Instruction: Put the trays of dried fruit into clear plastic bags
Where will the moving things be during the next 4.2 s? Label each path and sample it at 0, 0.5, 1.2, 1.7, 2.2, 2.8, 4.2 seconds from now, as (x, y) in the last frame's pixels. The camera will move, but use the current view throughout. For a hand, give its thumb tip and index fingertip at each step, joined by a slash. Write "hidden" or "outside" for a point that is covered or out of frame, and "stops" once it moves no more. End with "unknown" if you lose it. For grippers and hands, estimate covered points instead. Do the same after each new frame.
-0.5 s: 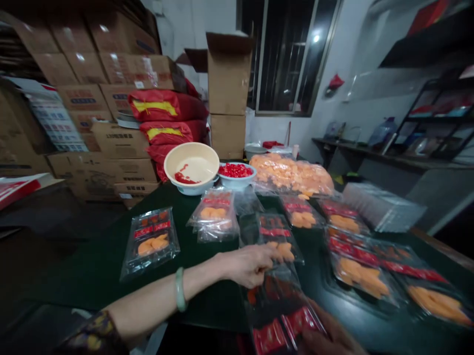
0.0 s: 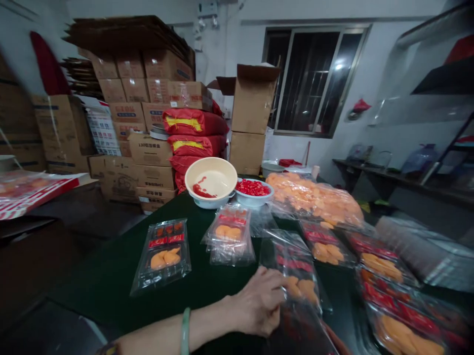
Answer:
black tray of dried fruit: hidden hidden outside outside (238, 332) (225, 308) (171, 242)
clear plastic bag: (285, 261) (293, 273) (259, 300) outside (237, 328) (223, 326) (169, 248)
left hand: (277, 310)/(282, 313) (271, 278)/(261, 285) outside unknown

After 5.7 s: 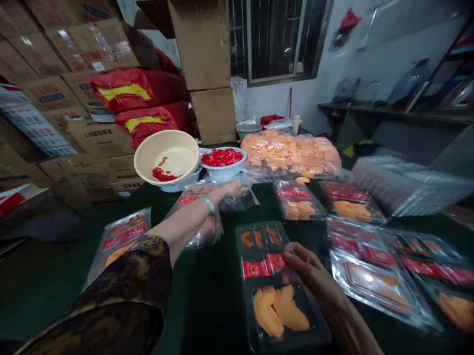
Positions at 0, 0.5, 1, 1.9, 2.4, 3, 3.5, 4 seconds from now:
black tray of dried fruit: (274, 281) outside outside outside outside (259, 320) (254, 273) (250, 296)
clear plastic bag: hidden (277, 236) (264, 236) (280, 266) (260, 299) (261, 264) (255, 258) (255, 273)
right hand: (285, 253)/(289, 257) (301, 315)/(306, 309) (293, 353)/(291, 298) outside/(303, 323) outside (274, 352)/(283, 301) (257, 314)/(269, 302) outside/(249, 345)

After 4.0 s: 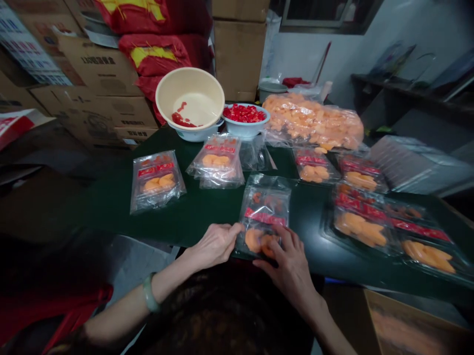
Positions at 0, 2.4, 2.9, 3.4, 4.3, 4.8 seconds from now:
black tray of dried fruit: (264, 225) (153, 171) stops
black tray of dried fruit: (313, 165) (312, 164) (311, 165) (337, 179) (301, 259) (290, 278)
clear plastic bag: (265, 215) (152, 176) stops
clear plastic bag: hidden hidden hidden (257, 149) (276, 183) (273, 197)
left hand: (232, 238)/(241, 235) (308, 166)/(301, 165) (295, 168)/(291, 169) (264, 167)/(261, 163) (268, 205)/(266, 205) (268, 217)/(264, 220)

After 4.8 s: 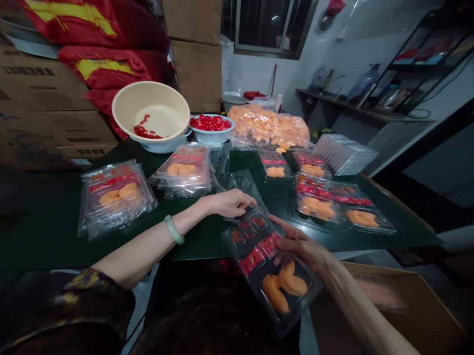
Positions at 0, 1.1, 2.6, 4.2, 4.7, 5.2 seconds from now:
black tray of dried fruit: (270, 264) (255, 256) (238, 194) (108, 186) stops
clear plastic bag: (243, 193) (244, 209) (237, 196) (107, 191) stops
left hand: (241, 212)/(238, 215) (229, 234)/(226, 246) (230, 232)/(230, 241) unknown
right hand: (276, 243)/(269, 218) (269, 238)/(276, 229) (248, 214)/(249, 213) (280, 162)/(280, 161) (273, 162)/(279, 164) (281, 153)/(282, 151)

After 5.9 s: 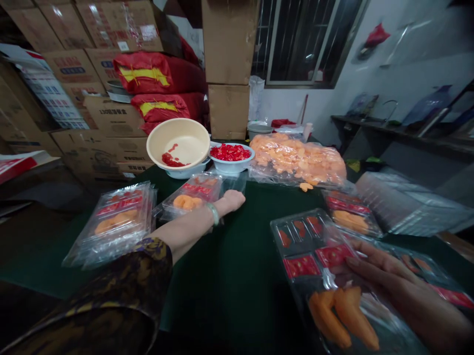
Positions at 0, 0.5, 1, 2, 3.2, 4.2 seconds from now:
black tray of dried fruit: (326, 276) outside outside outside outside outside
clear plastic bag: (234, 187) (266, 213) (271, 233) (264, 238) (257, 248) (264, 260)
left hand: (244, 208)/(242, 203) (276, 250)/(274, 245) (278, 273)/(268, 276) (260, 275)/(259, 281) (255, 288)/(249, 294) (228, 287)/(235, 291)
right hand: (349, 262)/(344, 257) (376, 344)/(364, 318) outside/(314, 354) outside outside outside/(293, 337)

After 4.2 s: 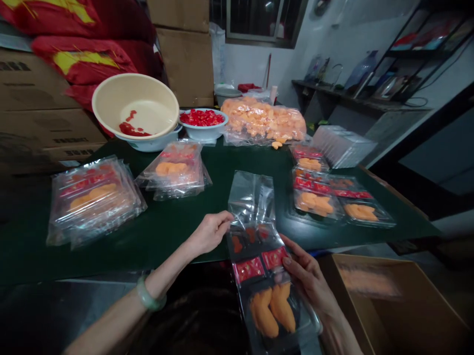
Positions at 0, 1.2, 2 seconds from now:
black tray of dried fruit: (267, 282) (243, 244) (235, 189)
clear plastic bag: (252, 202) (240, 219) (235, 191)
left hand: (229, 223)/(234, 225) (214, 241)/(227, 235) (221, 236)/(234, 224)
right hand: (286, 259)/(279, 236) (266, 266)/(270, 263) (246, 211)/(247, 217)

